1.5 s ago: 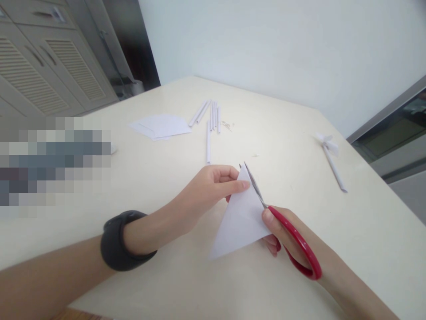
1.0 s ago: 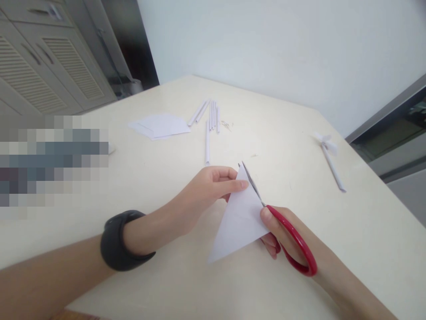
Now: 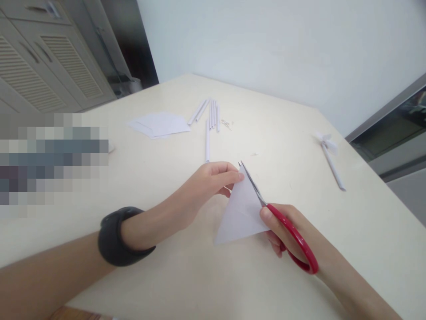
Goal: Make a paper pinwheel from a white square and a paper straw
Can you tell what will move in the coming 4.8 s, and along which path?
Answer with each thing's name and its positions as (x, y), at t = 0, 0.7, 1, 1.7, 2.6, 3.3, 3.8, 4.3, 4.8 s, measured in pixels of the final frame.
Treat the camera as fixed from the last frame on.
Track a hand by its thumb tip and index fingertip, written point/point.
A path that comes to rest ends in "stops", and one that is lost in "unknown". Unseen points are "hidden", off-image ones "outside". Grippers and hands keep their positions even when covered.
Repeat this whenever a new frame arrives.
white paper square: (242, 214) (245, 219) (244, 220) (248, 212) (234, 222) (234, 220) (262, 184) (270, 181) (269, 175)
red-handled scissors: (275, 218) (279, 219) (278, 219) (281, 213) (269, 191) (277, 208) stops
left hand: (246, 174)/(240, 188) (248, 174)/(241, 185) (247, 175)/(241, 184) (248, 174)/(241, 184) (259, 192)/(251, 194) (259, 188)/(250, 193) (258, 200)/(253, 168) (259, 193)/(261, 171) (268, 188)/(262, 169)
right hand: (254, 216)/(277, 243) (258, 213)/(283, 251) (256, 214)/(284, 253) (261, 203)/(284, 245) (273, 199)/(271, 195) (252, 221)/(251, 229) (277, 186)/(280, 201) (286, 182)/(285, 200) (284, 189)/(273, 192)

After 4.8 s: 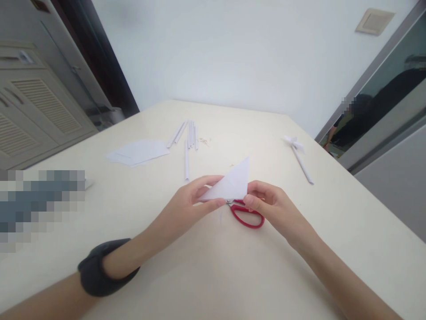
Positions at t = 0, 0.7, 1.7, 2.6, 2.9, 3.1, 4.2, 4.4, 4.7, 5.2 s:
white paper square: (232, 185) (234, 186) (223, 181) (221, 187) (224, 213) (227, 222) (220, 201) (219, 201) (220, 203) (227, 207)
left hand: (230, 197)/(230, 180) (231, 200)/(234, 183) (205, 176)/(220, 177) (211, 186)/(222, 186) (220, 202)/(223, 208) (222, 213)/(226, 218) (218, 192)/(225, 183) (220, 198)/(227, 186) (221, 198)/(227, 187) (220, 203)/(229, 187)
right hand: (242, 195)/(239, 199) (240, 199)/(242, 201) (237, 207)/(243, 216) (236, 215)/(234, 222) (242, 210)/(232, 200) (241, 205)/(243, 212) (234, 208)/(224, 201) (234, 208)/(223, 203) (234, 209)/(223, 204) (234, 207)/(225, 199)

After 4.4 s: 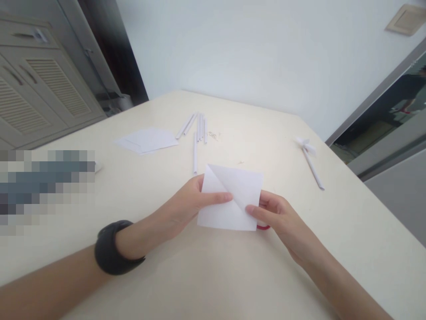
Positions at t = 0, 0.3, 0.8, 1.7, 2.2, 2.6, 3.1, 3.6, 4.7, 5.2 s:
white paper square: (231, 198) (232, 200) (238, 205) (238, 208) (238, 201) (227, 208) (233, 214) (251, 198) (254, 198) (250, 192)
left hand: (233, 195)/(239, 183) (234, 195)/(240, 184) (232, 200)/(241, 184) (233, 207)/(238, 204) (236, 198)/(237, 197) (232, 183)/(244, 193) (233, 179)/(254, 196) (231, 181)/(236, 199) (233, 196)/(230, 202) (229, 191)/(226, 198)
right hand: (246, 206)/(235, 200) (246, 208)/(234, 201) (246, 205)/(236, 196) (253, 200)/(252, 202) (270, 184)/(254, 198) (241, 211)/(241, 212) (241, 213)/(240, 218) (257, 195)/(255, 203) (258, 194)/(271, 211) (256, 193)/(255, 201)

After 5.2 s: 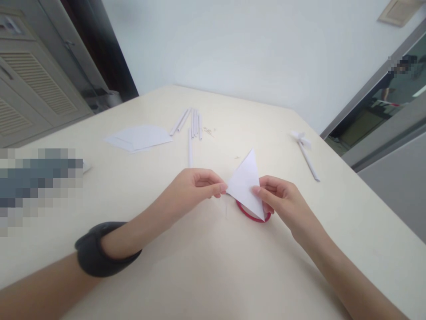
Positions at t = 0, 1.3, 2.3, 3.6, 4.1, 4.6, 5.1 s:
white paper square: (247, 187) (253, 209) (247, 190) (237, 192) (218, 204) (229, 199) (237, 202)
left hand: (226, 186)/(223, 194) (233, 195)/(224, 206) (225, 182)/(221, 191) (229, 175)/(244, 167) (236, 190)/(234, 186) (231, 196)/(232, 180) (228, 196)/(236, 199)
right hand: (254, 188)/(253, 195) (267, 179)/(270, 197) (254, 184)/(259, 205) (251, 203)/(248, 226) (241, 218)/(233, 235) (245, 197)/(241, 214) (248, 192)/(246, 194)

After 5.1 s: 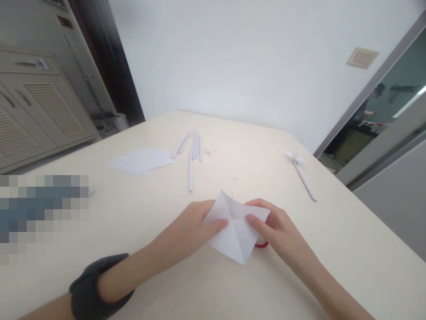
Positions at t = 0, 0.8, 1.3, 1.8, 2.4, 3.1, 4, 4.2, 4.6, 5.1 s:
white paper square: (236, 227) (241, 210) (238, 219) (235, 215) (242, 216) (246, 229) (256, 264) (249, 234) (239, 210) (225, 225)
left hand: (227, 220)/(235, 223) (236, 223)/(244, 221) (237, 232)/(246, 224) (237, 230)/(246, 221) (232, 239)/(235, 236) (229, 241)/(225, 247) (226, 271)/(226, 277) (230, 251)/(225, 257) (233, 228)/(226, 235) (237, 222)/(233, 224)
right hand: (246, 215)/(245, 217) (255, 210)/(254, 194) (260, 221)/(240, 214) (260, 225)/(238, 215) (246, 223)/(248, 228) (248, 217)/(250, 218) (260, 205)/(258, 226) (264, 199)/(254, 218) (254, 210)/(255, 226) (241, 230)/(239, 239)

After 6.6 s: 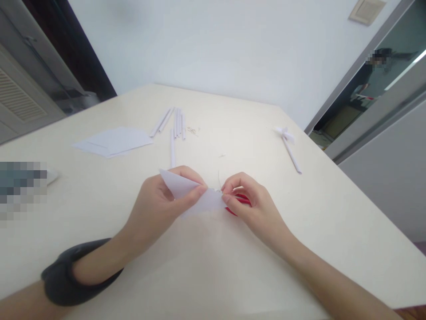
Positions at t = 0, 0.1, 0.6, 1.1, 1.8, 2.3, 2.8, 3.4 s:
white paper square: (194, 194) (190, 190) (197, 191) (225, 214) (227, 211) (256, 186) (215, 187) (213, 183)
left hand: (204, 188)/(200, 195) (200, 184)/(196, 189) (200, 177)/(199, 185) (220, 202)/(216, 205) (219, 201)/(212, 207) (208, 187)/(207, 193) (209, 183)/(208, 190) (204, 178)/(207, 171)
right hand: (228, 198)/(227, 200) (232, 193)/(230, 195) (231, 189)/(232, 182) (235, 186)/(236, 190) (225, 196)/(229, 198) (253, 170)/(255, 175) (229, 186)/(227, 196) (231, 187)/(222, 197)

